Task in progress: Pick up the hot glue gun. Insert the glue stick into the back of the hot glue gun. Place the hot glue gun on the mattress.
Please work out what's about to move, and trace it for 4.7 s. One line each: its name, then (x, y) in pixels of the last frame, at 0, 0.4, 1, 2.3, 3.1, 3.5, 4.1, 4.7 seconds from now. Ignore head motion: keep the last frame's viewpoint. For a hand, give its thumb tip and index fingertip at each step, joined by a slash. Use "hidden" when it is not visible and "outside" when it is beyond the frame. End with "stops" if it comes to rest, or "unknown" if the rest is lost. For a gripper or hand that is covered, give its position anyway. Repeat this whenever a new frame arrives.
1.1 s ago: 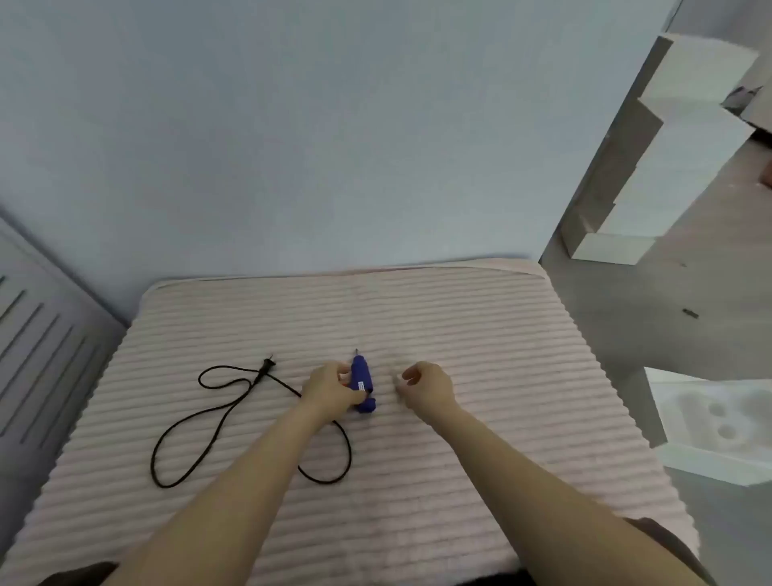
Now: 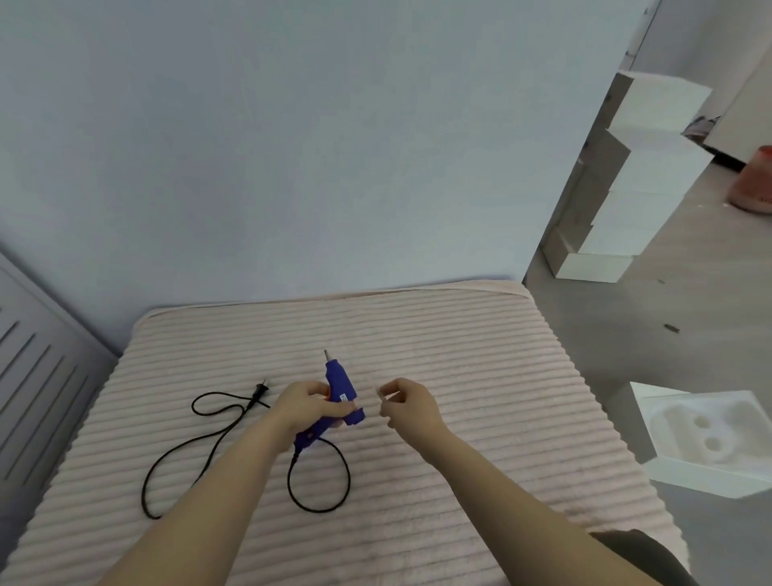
blue hot glue gun with black cord: (339, 391) (321, 380) (316, 377) (320, 364) (325, 358) (327, 365) (352, 387) (359, 402)
translucent glue stick: (381, 396) (363, 396) (363, 388) (368, 371) (367, 366) (368, 373) (371, 408) (373, 439)
left hand: (355, 411)/(344, 401) (339, 386)/(333, 385) (336, 375)/(334, 381) (342, 371)/(339, 367) (346, 365)/(343, 361) (349, 374)/(346, 373) (362, 414)/(357, 390) (363, 419)/(362, 404)
right hand: (386, 406)/(378, 394) (373, 396)/(363, 397) (373, 383)/(366, 387) (381, 370)/(376, 390) (377, 374)/(377, 381) (377, 372)/(373, 392) (359, 401)/(359, 395) (370, 418)/(365, 411)

